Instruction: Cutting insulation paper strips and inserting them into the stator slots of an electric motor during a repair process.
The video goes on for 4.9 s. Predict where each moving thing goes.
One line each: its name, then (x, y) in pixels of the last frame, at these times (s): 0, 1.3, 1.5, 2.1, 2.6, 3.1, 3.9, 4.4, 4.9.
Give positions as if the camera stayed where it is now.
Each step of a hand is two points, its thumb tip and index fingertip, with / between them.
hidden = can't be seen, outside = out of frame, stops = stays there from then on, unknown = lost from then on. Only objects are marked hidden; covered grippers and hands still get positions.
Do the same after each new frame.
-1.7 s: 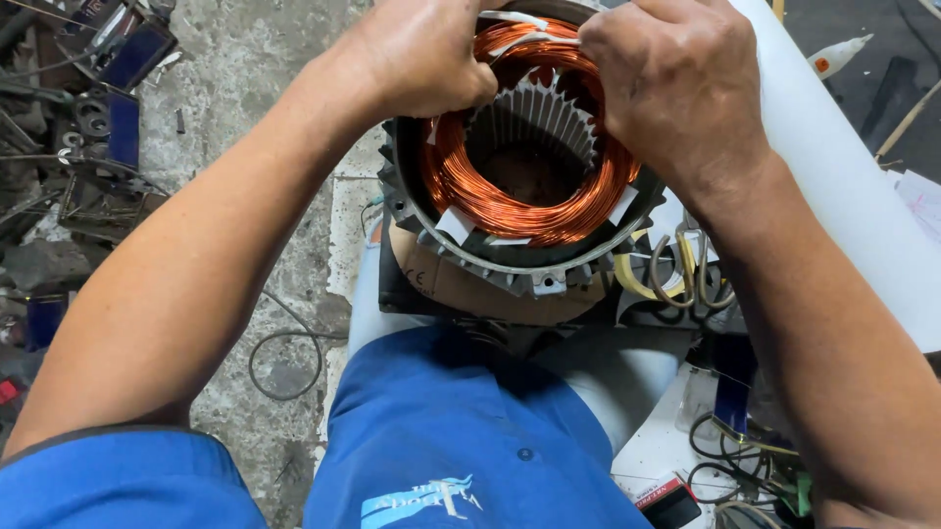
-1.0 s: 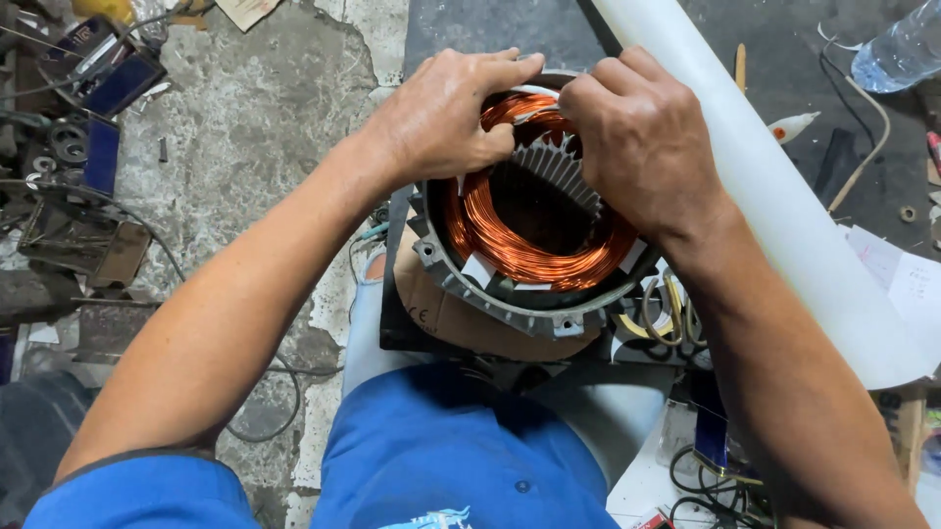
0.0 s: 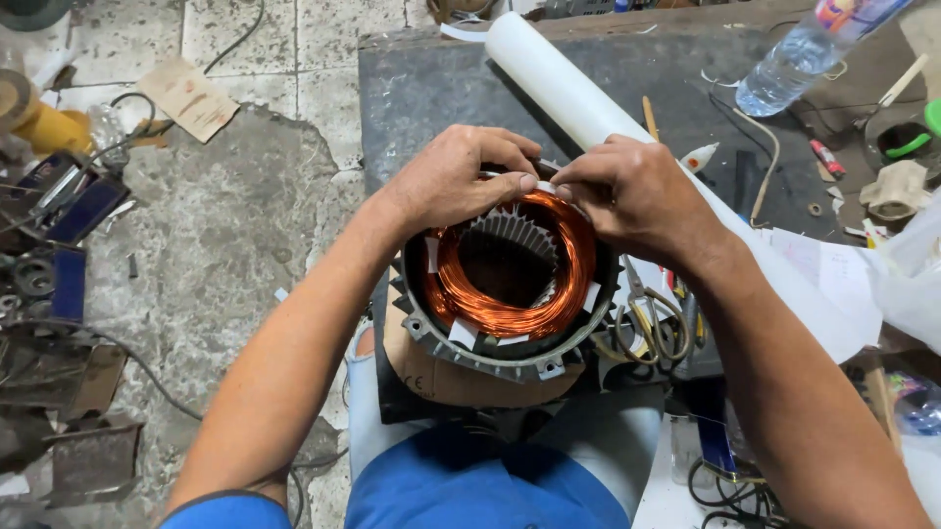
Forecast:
motor stator with copper windings: (507, 267) (500, 269) (494, 269) (493, 265) (493, 261) (493, 251) (538, 238) (527, 237) (526, 249)
left hand: (534, 181)/(538, 184) (538, 183)/(515, 186) (528, 175)/(512, 181) (527, 169)/(506, 177) (527, 173)/(513, 183) (525, 169)/(516, 177) (549, 167)/(543, 172) (537, 141)/(533, 160) (522, 142)/(530, 158)
right hand: (561, 184)/(552, 189) (557, 195)/(545, 189) (558, 197)/(544, 182) (553, 195)/(544, 177) (543, 216)/(535, 170) (555, 215)/(560, 173) (595, 251)/(624, 215) (587, 255)/(608, 221) (595, 254)/(613, 218)

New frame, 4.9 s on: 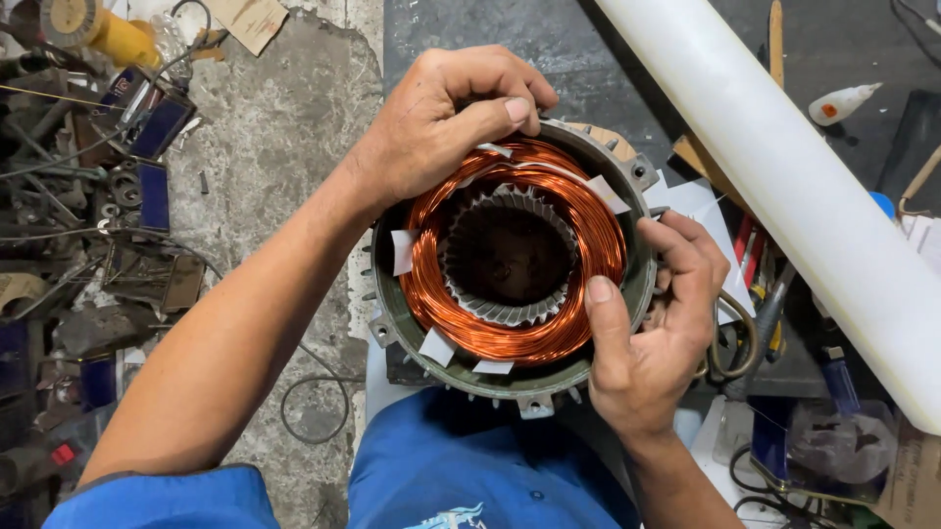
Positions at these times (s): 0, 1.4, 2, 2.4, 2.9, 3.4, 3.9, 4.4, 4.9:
motor stator with copper windings: (510, 262) (490, 265) (476, 255) (474, 255) (488, 265) (492, 264) (494, 261) (486, 283) (495, 269)
left hand: (519, 108)/(533, 130) (529, 149)/(522, 151) (531, 155)/(520, 155) (519, 148)/(510, 151) (520, 152)/(530, 142) (532, 156)/(535, 145) (532, 158)/(538, 146) (529, 161)/(537, 146) (501, 139)/(532, 132)
right hand: (601, 283)/(643, 227) (561, 163)/(546, 164) (542, 165)/(540, 156) (553, 178)/(538, 137) (555, 209)/(534, 157) (561, 209)/(529, 166) (564, 209)/(530, 162) (568, 215)/(536, 159) (574, 216)/(544, 159)

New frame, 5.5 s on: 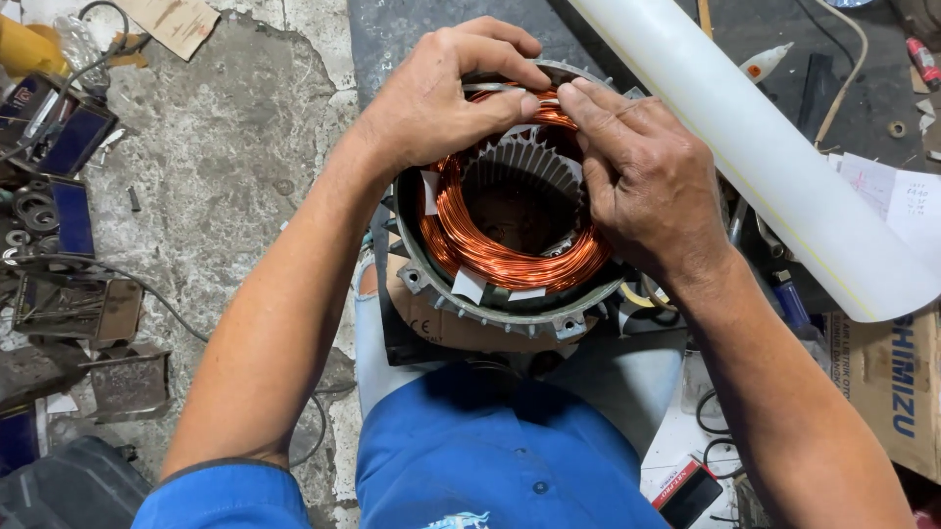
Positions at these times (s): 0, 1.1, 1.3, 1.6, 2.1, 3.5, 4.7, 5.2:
left hand: (531, 104)/(541, 88) (546, 98)/(548, 84) (547, 98)/(548, 83) (542, 93)/(542, 83) (545, 90)/(546, 80) (544, 96)/(547, 81) (548, 82)/(541, 81) (529, 63)/(538, 78)
right hand: (591, 142)/(561, 89) (582, 153)/(555, 89) (580, 152)/(555, 87) (584, 149)/(553, 90) (631, 175)/(625, 142) (765, 223)/(756, 201) (795, 272)/(810, 252) (803, 283)/(828, 250)

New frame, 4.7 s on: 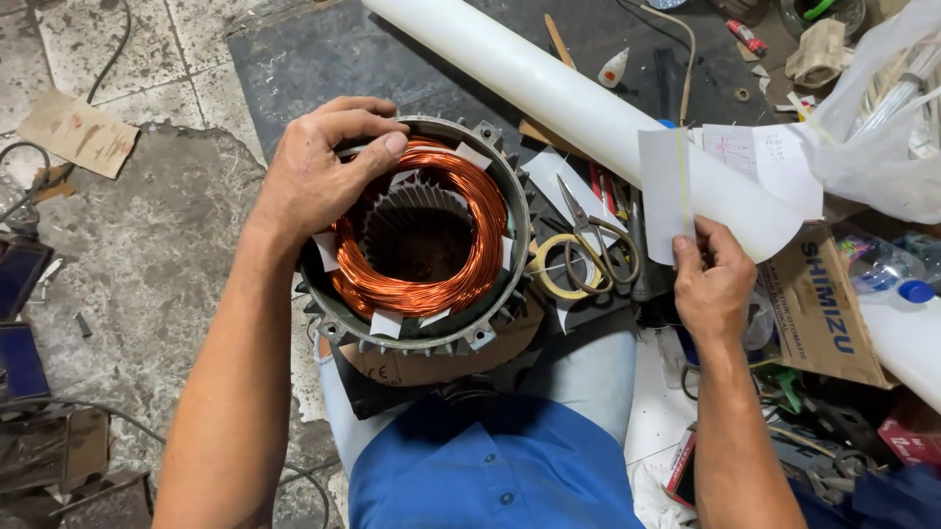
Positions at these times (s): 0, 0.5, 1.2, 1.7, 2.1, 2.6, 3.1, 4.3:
white insulation paper sheet: (666, 195) (660, 194) (714, 171) (902, 165) (784, 170) (541, 217) (410, 202) (564, 242)
large metal scissors: (591, 238) (591, 238) (591, 238) (591, 238) (591, 238) (588, 236) (585, 233) (776, 237)
left hand: (399, 139)/(401, 137) (372, 130)/(394, 137) (385, 130)/(393, 134) (389, 128)/(395, 126) (387, 129)/(394, 127) (536, 281)/(551, 240) (444, 223)/(441, 209) (417, 272)/(453, 178)
right hand: (681, 238)/(689, 217) (680, 246)/(691, 214) (718, 231)/(741, 201) (882, 236)/(931, 226) (796, 232)/(831, 211) (639, 301)/(625, 279) (585, 276)/(597, 246) (676, 240)/(685, 229)

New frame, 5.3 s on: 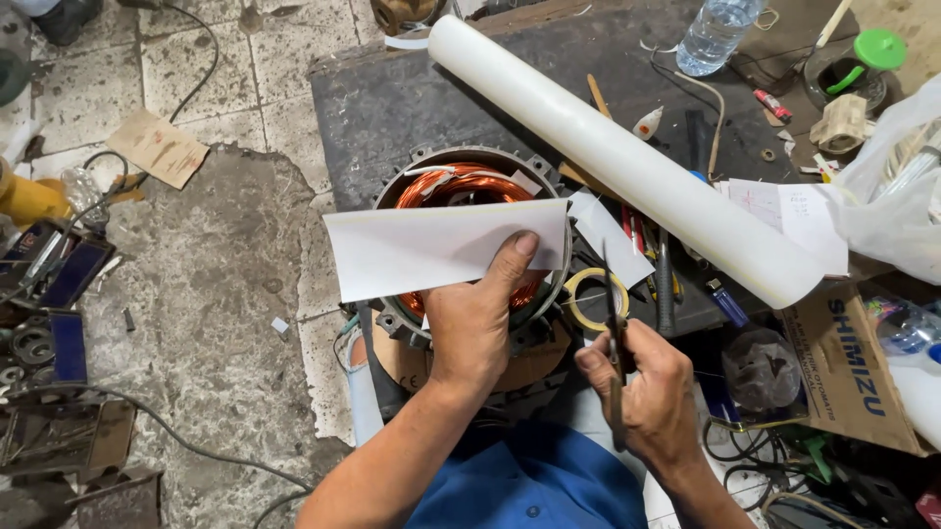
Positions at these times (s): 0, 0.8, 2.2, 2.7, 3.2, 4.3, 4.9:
white insulation paper sheet: (448, 247) (462, 261) (469, 258) (487, 262) (489, 258) (511, 254) (526, 246)
large metal scissors: (613, 341) (592, 327) (603, 328) (617, 331) (622, 330) (621, 339) (628, 342)
left hand: (528, 239)/(507, 221) (546, 247)/(522, 232) (545, 245)/(533, 235) (562, 258)/(552, 253) (588, 262)/(560, 266) (570, 299)/(568, 287) (555, 236)/(521, 278)
right hand: (581, 349)/(595, 365) (556, 337)/(614, 363) (567, 334)/(607, 361) (581, 334)/(619, 362) (581, 329)/(618, 362) (581, 343)/(639, 362) (592, 341)/(659, 370)

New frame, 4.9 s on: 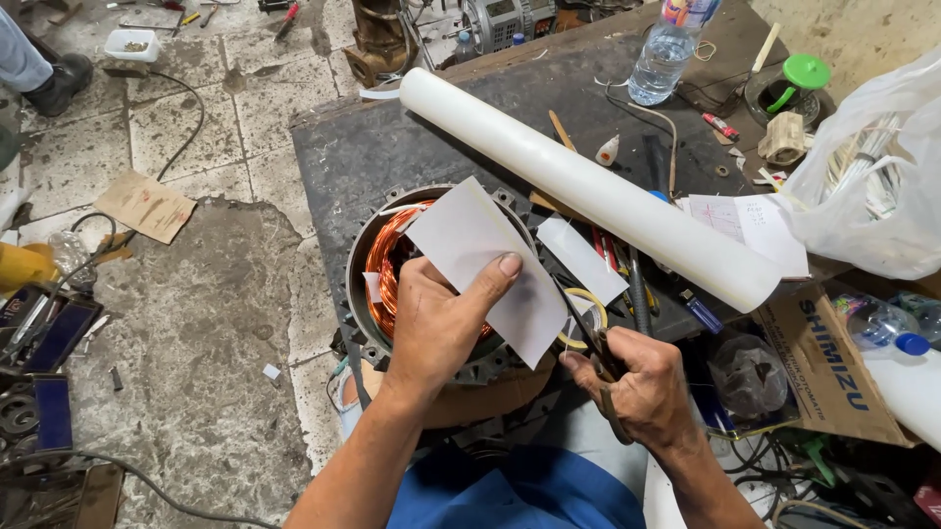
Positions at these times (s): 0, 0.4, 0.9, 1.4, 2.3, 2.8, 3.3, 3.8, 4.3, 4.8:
white insulation paper sheet: (490, 270) (506, 285) (536, 308) (544, 317) (544, 339) (537, 354) (527, 388) (515, 401) (504, 405) (550, 325)
large metal scissors: (594, 353) (605, 349) (605, 347) (607, 346) (607, 346) (608, 351) (609, 366) (614, 370) (612, 372) (619, 349)
left hand: (515, 260)/(488, 301) (530, 275)/(526, 304) (556, 298)/(551, 318) (567, 310)/(563, 328) (554, 297)/(555, 316) (559, 314)/(545, 339) (566, 349)/(517, 365) (563, 367)/(553, 375) (558, 378)/(520, 379) (558, 284)/(559, 300)
right hand: (566, 356)/(630, 378) (571, 358)/(619, 378) (598, 356)/(635, 379) (596, 348)/(632, 379) (592, 347)/(622, 374) (584, 351)/(616, 378) (581, 364)/(634, 387) (585, 376)/(636, 394) (585, 384)/(636, 399) (594, 383)/(588, 378)

